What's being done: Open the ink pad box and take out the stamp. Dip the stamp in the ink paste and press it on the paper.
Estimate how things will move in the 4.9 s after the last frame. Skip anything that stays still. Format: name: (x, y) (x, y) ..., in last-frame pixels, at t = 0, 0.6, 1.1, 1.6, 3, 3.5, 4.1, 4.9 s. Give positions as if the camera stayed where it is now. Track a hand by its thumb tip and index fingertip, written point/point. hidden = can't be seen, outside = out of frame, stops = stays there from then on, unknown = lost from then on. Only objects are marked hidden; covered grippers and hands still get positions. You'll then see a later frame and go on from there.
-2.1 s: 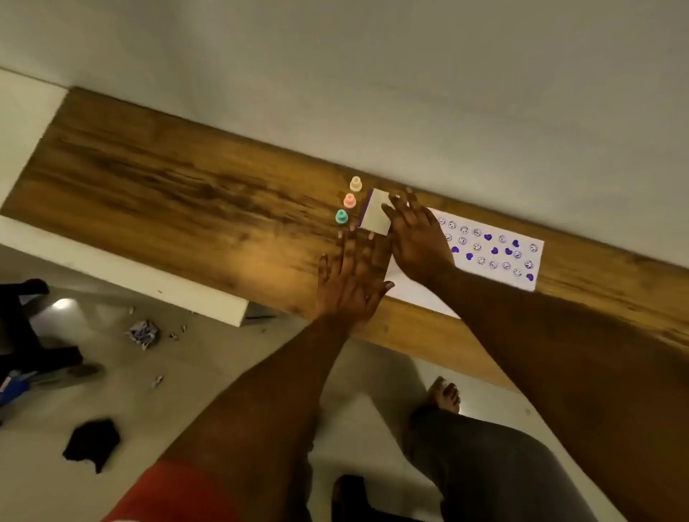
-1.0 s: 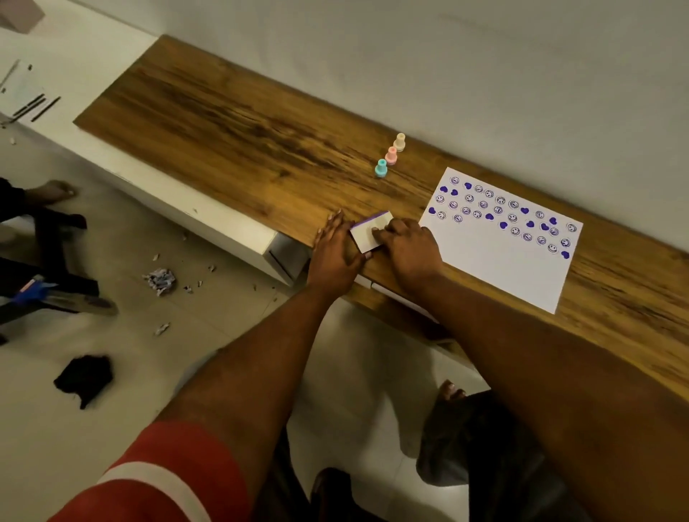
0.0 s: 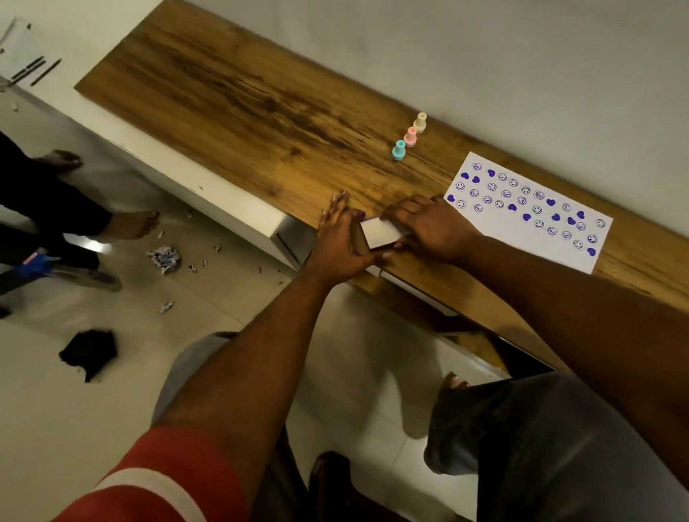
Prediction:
teal stamp: (399, 150) (399, 150) (399, 150) (399, 150) (350, 166) (328, 195) (331, 197) (409, 224)
left hand: (388, 252)/(362, 216) (380, 249)/(363, 219) (383, 248)/(359, 211) (384, 246)/(356, 206) (332, 205)/(321, 191) (326, 201)/(321, 189) (331, 201)/(325, 190) (384, 236)/(363, 198)
right hand: (395, 239)/(386, 213) (394, 241)/(385, 215) (392, 203)/(390, 208) (386, 188)/(389, 185) (358, 165)/(368, 164) (329, 194)/(339, 193) (324, 194)/(342, 199) (409, 220)/(421, 218)

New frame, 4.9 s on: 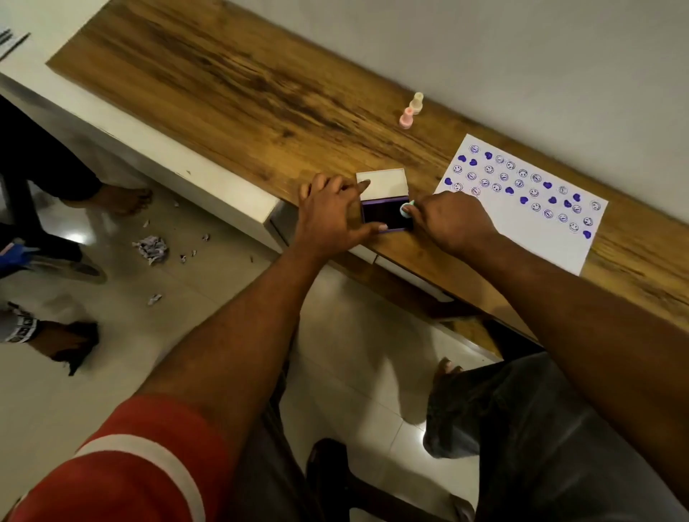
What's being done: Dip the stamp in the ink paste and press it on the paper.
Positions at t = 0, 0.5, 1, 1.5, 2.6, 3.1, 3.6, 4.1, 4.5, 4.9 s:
teal stamp: (407, 209) (406, 168) (402, 216) (401, 212) (595, 240) (594, 241) (586, 236) (584, 240) (639, 238) (497, 182)
left hand: (382, 220)/(360, 182) (389, 231)/(370, 200) (388, 232)/(369, 199) (392, 235)/(369, 198) (553, 273)/(524, 227) (553, 273)/(526, 228) (554, 274)/(525, 227) (557, 276)/(531, 227) (543, 253)/(527, 224) (355, 188)/(332, 172)
right hand: (408, 204)/(419, 202) (407, 170)/(427, 170) (406, 221)/(415, 205) (417, 225)/(418, 204) (597, 235)/(603, 255) (600, 232)/(607, 247) (583, 238)/(600, 238) (596, 235)/(599, 249) (648, 237)/(625, 249) (494, 186)/(503, 171)

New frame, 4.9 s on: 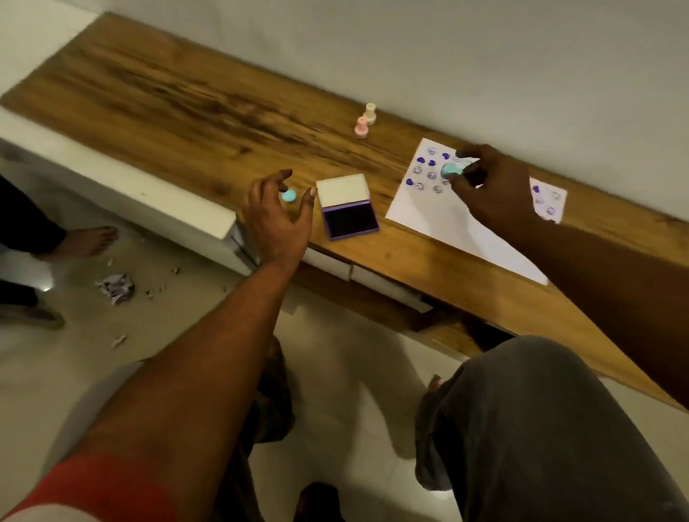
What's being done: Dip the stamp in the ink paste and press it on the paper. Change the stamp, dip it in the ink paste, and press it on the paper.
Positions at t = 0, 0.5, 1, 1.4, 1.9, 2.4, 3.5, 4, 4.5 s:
teal stamp: (451, 171) (302, 180) (295, 189) stops
pink stamp: (362, 127) (362, 127) (362, 127) (362, 127) (362, 127) (362, 126) (371, 195) (320, 210) (305, 206)
left hand: (310, 188)/(286, 175) (295, 197)/(283, 189) (295, 197)/(281, 186) (294, 197)/(282, 188) (295, 195)/(283, 187) (294, 193)/(275, 185) (311, 225)/(297, 215) (311, 225)/(300, 209) (296, 217)/(290, 220)
right hand: (448, 173)/(455, 160) (299, 188)/(301, 174) (289, 191)/(292, 177) (284, 192)/(291, 178) (291, 185)/(287, 176) (359, 129)/(369, 107) (360, 196)/(367, 183) (308, 211)/(311, 201) (284, 200)/(316, 204)

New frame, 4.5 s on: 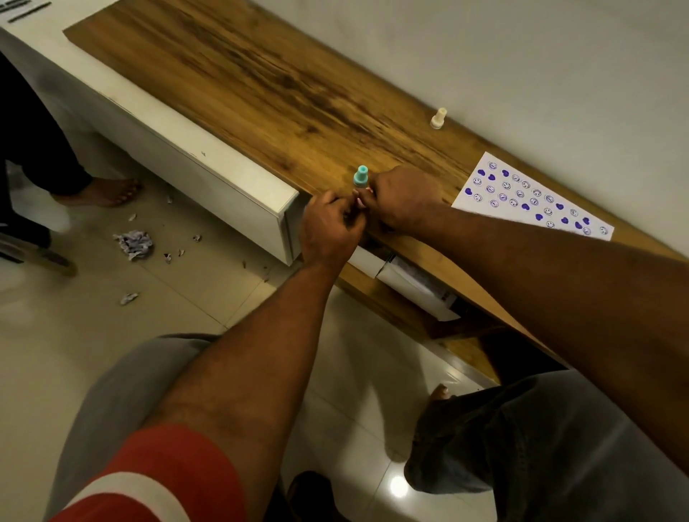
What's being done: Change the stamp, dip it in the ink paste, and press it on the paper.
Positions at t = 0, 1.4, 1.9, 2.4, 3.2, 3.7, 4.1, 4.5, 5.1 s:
pink stamp: (364, 198) (360, 199) (361, 198) (423, 178) (429, 200) (411, 213) (411, 212) (532, 216) (593, 255)
left hand: (362, 207)/(353, 208) (362, 204)/(356, 196) (361, 205)/(357, 198) (370, 210)/(349, 183) (416, 225)/(400, 192) (411, 223)/(398, 194) (407, 222)/(399, 193) (470, 212)/(442, 181) (566, 276)/(545, 239)
right hand: (356, 188)/(382, 198) (361, 198)/(366, 185) (358, 194)/(366, 187) (420, 169)/(428, 178) (428, 191)/(441, 196) (414, 217)/(426, 207) (413, 221)/(424, 208) (542, 206)/(536, 228) (601, 246)/(602, 270)

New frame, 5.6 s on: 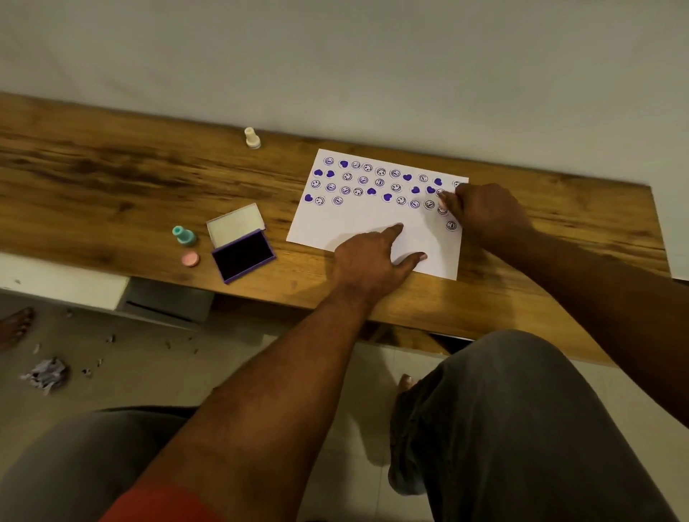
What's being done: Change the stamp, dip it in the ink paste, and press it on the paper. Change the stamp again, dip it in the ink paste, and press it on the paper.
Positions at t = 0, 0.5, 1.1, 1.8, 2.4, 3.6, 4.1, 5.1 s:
pink stamp: (444, 201) (450, 190) (459, 176) (349, 205) (189, 247) (182, 257) stops
cream stamp: (252, 138) (252, 138) (252, 138) (252, 138) (252, 138) (252, 138) (252, 138) (275, 183)
left hand: (421, 249)/(394, 216) (422, 249)/(394, 214) (418, 247)/(392, 211) (287, 245)/(271, 231) (176, 258)/(164, 252) (179, 257)/(166, 257) (184, 258)/(164, 253) (186, 281)/(167, 283)
right hand: (444, 191)/(463, 207) (429, 210)/(445, 210) (470, 162)/(453, 186) (337, 211)/(346, 198) (171, 255)/(178, 238) (145, 254)/(158, 229) (241, 144)/(243, 131) (258, 189)/(263, 180)

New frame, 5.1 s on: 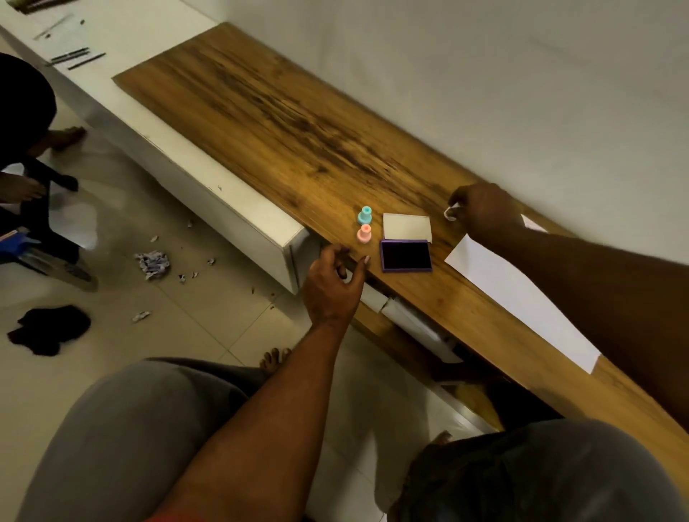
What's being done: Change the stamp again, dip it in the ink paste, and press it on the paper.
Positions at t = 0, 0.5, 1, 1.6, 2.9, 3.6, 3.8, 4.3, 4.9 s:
cream stamp: (452, 211) (384, 265) (380, 257) (390, 240) (420, 247) (409, 252) (438, 235) (598, 291) (573, 291)
left hand: (366, 257)/(345, 251) (385, 274)/(373, 260) (377, 260)/(370, 252) (369, 260)/(359, 249) (406, 259)/(381, 234) (403, 261)/(377, 233) (407, 260)/(381, 234) (554, 304)/(532, 263) (557, 324)/(534, 278)
right hand: (451, 212)/(455, 206) (385, 259)/(388, 265) (379, 258)/(389, 256) (388, 243)/(392, 232) (410, 241)/(428, 240) (407, 255)/(420, 245) (429, 231)/(439, 246) (607, 290)/(615, 323) (584, 287)/(588, 311)

